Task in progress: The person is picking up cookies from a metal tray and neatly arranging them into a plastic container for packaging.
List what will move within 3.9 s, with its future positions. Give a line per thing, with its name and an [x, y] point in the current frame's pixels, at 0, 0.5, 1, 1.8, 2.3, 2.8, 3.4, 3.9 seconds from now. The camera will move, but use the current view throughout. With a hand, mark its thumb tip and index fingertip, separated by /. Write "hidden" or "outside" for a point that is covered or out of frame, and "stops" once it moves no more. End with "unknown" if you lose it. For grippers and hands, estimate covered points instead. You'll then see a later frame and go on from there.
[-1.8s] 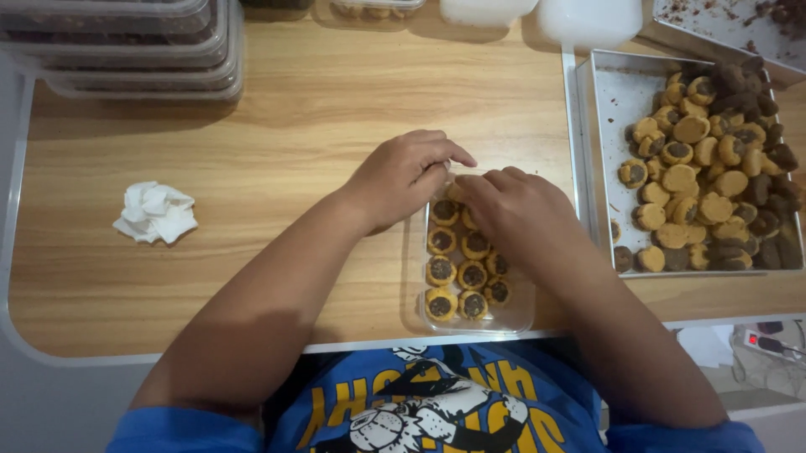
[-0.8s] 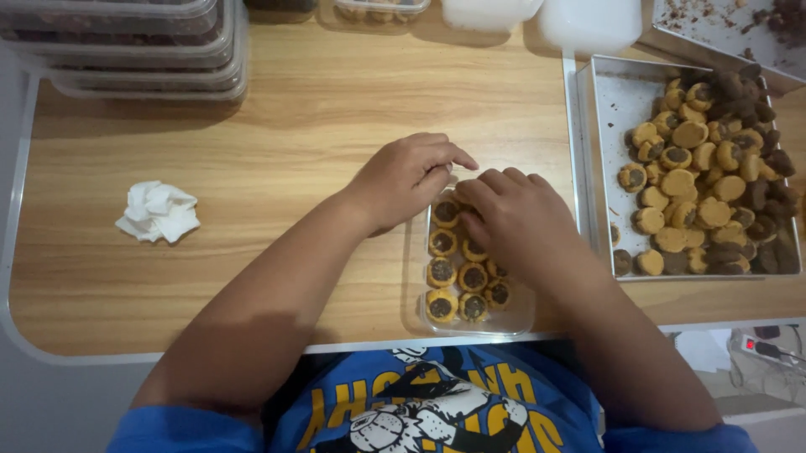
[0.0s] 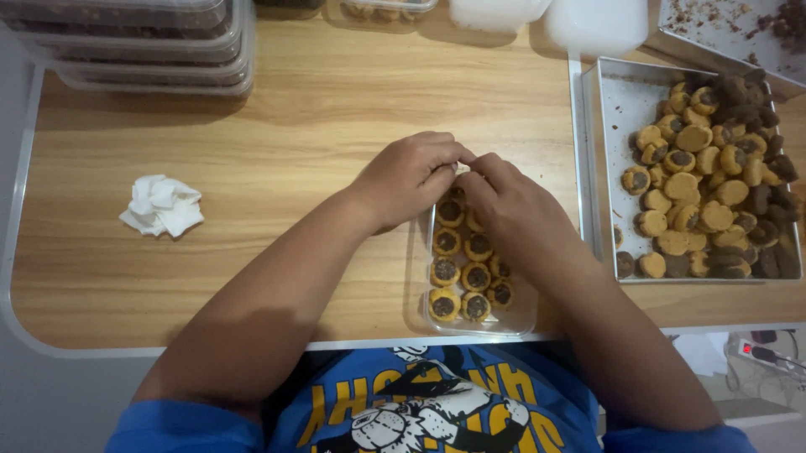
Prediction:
golden cookie with chocolate center: [458, 193] hidden hidden [464, 196] hidden hidden [499, 286] [502, 289]
right hand: [472, 195]/[474, 190] [468, 198]/[456, 180] [482, 195]/[475, 194] [476, 199]/[471, 193] [478, 206]/[467, 185] [491, 209]/[482, 193] [516, 302]/[495, 304] [503, 325]/[499, 314]

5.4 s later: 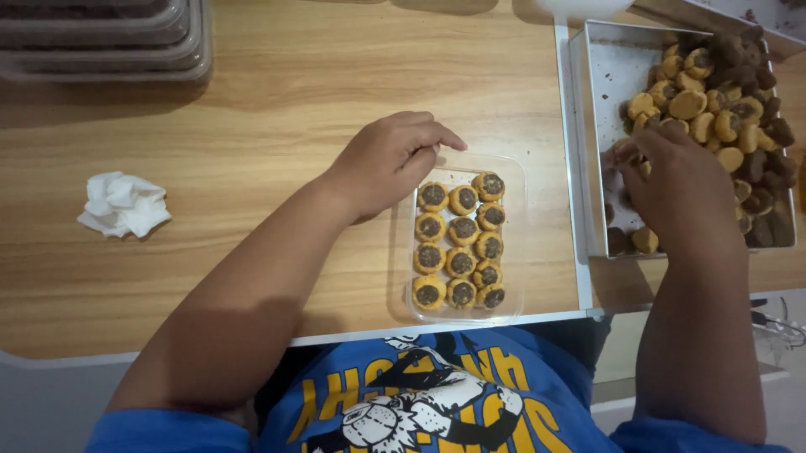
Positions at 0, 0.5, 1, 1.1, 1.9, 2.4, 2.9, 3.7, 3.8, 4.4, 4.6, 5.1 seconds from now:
golden cookie with chocolate center: [626, 156] [535, 208] [432, 259] stops
golden cookie with chocolate center: [671, 131] [671, 131] [671, 131] [671, 131] [615, 125] [432, 227] stops
golden cookie with chocolate center: hidden hidden hidden hidden hidden [634, 102] [634, 102] [435, 193] stops
golden cookie with chocolate center: [644, 198] [644, 198] [644, 198] [644, 198] [644, 198] [644, 198] [644, 198] [644, 198] [644, 198] [640, 197] [638, 197] [552, 254]
right hand: [625, 165]/[620, 159] [532, 249]/[534, 226] [445, 266]/[435, 256] [524, 216]/[508, 199] [606, 147]/[628, 111] [449, 246]/[426, 234] [642, 100]/[652, 71] [446, 213]/[439, 189] [442, 213]/[436, 197] [643, 203]/[656, 203] [638, 211]/[652, 208] [565, 274]/[560, 250]

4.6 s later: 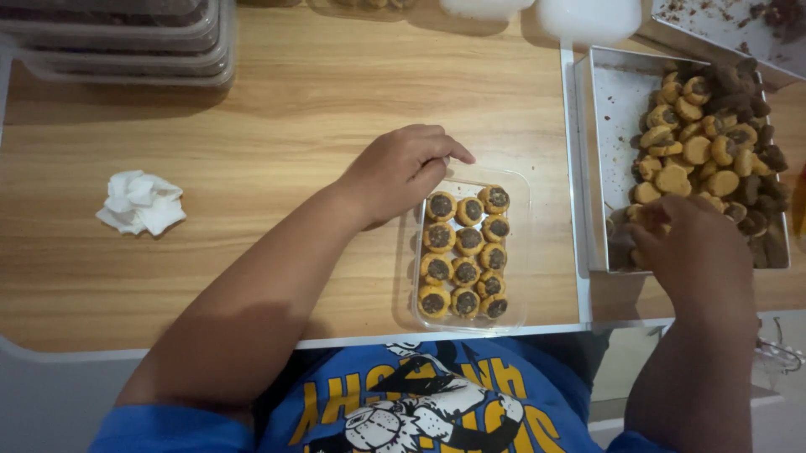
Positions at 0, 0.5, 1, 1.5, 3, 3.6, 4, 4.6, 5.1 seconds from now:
golden cookie with chocolate center: [639, 215] [555, 266] [474, 301] stops
golden cookie with chocolate center: hidden hidden [673, 178] [687, 174] [474, 271] stops
golden cookie with chocolate center: hidden hidden hidden hidden hidden [623, 208] [516, 280] [501, 279] [495, 283]
right hand: [638, 229]/[652, 226] [568, 286]/[563, 262] [476, 310]/[468, 296] [686, 176]/[694, 160] [629, 233]/[622, 207] [623, 227]/[638, 218] [537, 291]/[522, 278] [484, 290]/[475, 255] [494, 285]/[482, 260]

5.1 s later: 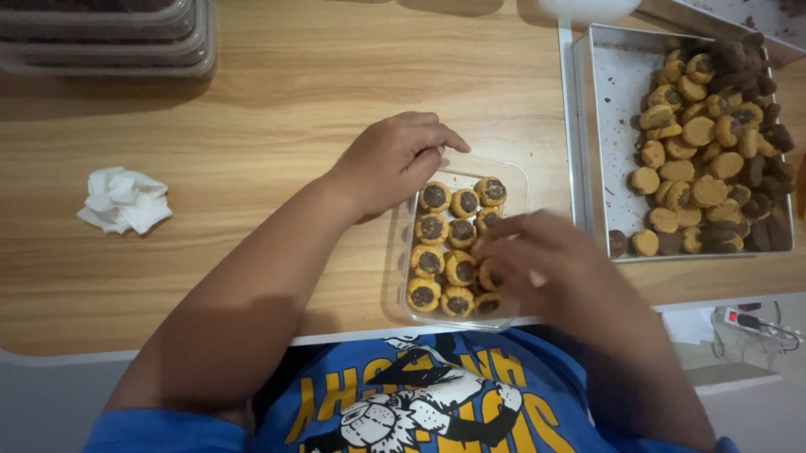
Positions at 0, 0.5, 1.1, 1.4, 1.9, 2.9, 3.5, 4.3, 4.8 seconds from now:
golden cookie with chocolate center: [644, 180] [641, 176] [469, 239] stops
golden cookie with chocolate center: hidden hidden hidden hidden [720, 204] [495, 244] [496, 254] stops
golden cookie with chocolate center: hidden hidden [671, 191] [671, 191] [671, 191] [671, 191] [679, 191] [526, 216] [498, 224]
right hand: [490, 277]/[477, 252] [641, 197]/[655, 174] [489, 252]/[476, 230] [477, 244]/[474, 227] [711, 188]/[720, 187] [505, 247]/[512, 247] [679, 199]/[696, 182] [523, 249]/[523, 214] [578, 199]/[565, 191]

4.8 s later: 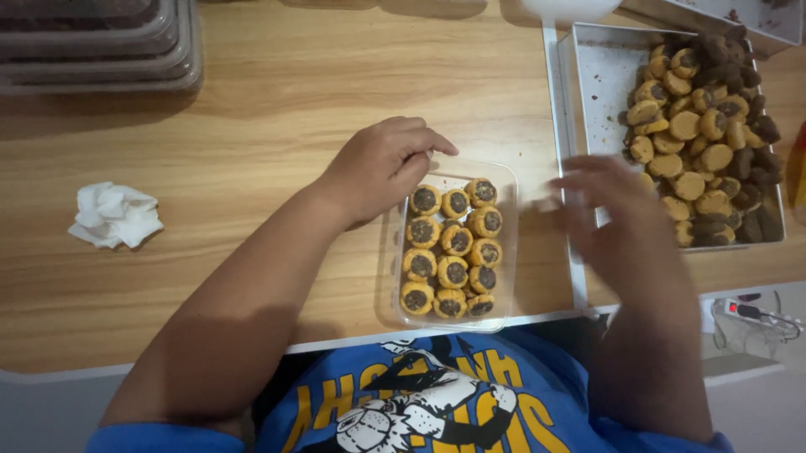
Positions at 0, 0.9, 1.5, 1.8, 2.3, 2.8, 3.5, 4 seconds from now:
golden cookie with chocolate center: [644, 184] [499, 189] [485, 190] stops
golden cookie with chocolate center: hidden hidden hidden [647, 147] [477, 199] [461, 208] stops
golden cookie with chocolate center: hidden hidden hidden hidden [636, 113] [636, 113] [633, 110] [447, 180]
right hand: [564, 196]/[551, 189] [506, 202]/[507, 186] [612, 149]/[612, 144] [636, 159]/[654, 164] [488, 213]/[487, 194] [474, 200]/[471, 185] [636, 119]/[651, 133] [454, 195]/[452, 177]

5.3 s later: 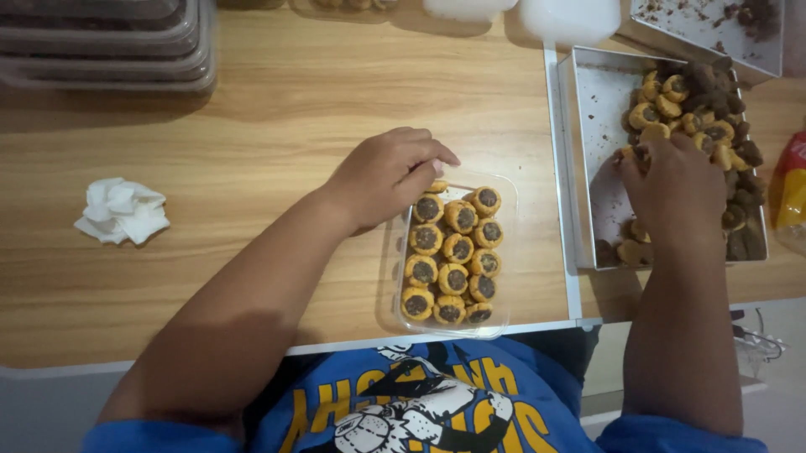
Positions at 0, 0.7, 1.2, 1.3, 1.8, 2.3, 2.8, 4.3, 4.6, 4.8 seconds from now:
golden cookie with chocolate center: [633, 155] [471, 188] [452, 192] [452, 193] [451, 195] [461, 196] hidden [459, 192] [459, 192] hidden
golden cookie with chocolate center: [643, 230] [643, 230] [643, 230] [643, 230] [643, 230] [643, 230] [643, 230] [647, 225] [553, 196] [468, 193]
left hand: [435, 163]/[454, 167] [434, 173]/[455, 170] [436, 179]/[451, 169] [435, 177]/[451, 167] [434, 179]/[450, 170] [434, 177]/[453, 159] [437, 180]/[450, 168] [429, 169]/[453, 170] [429, 170]/[453, 170] [435, 177]/[449, 167]
right hand: [626, 157]/[647, 139] [476, 185]/[480, 180] [459, 190]/[464, 185] [461, 191]/[463, 188] [460, 194]/[458, 192] [472, 195]/[470, 188] [475, 242]/[478, 227] [638, 220]/[652, 224] [547, 212]/[553, 186] [480, 207]/[478, 184]

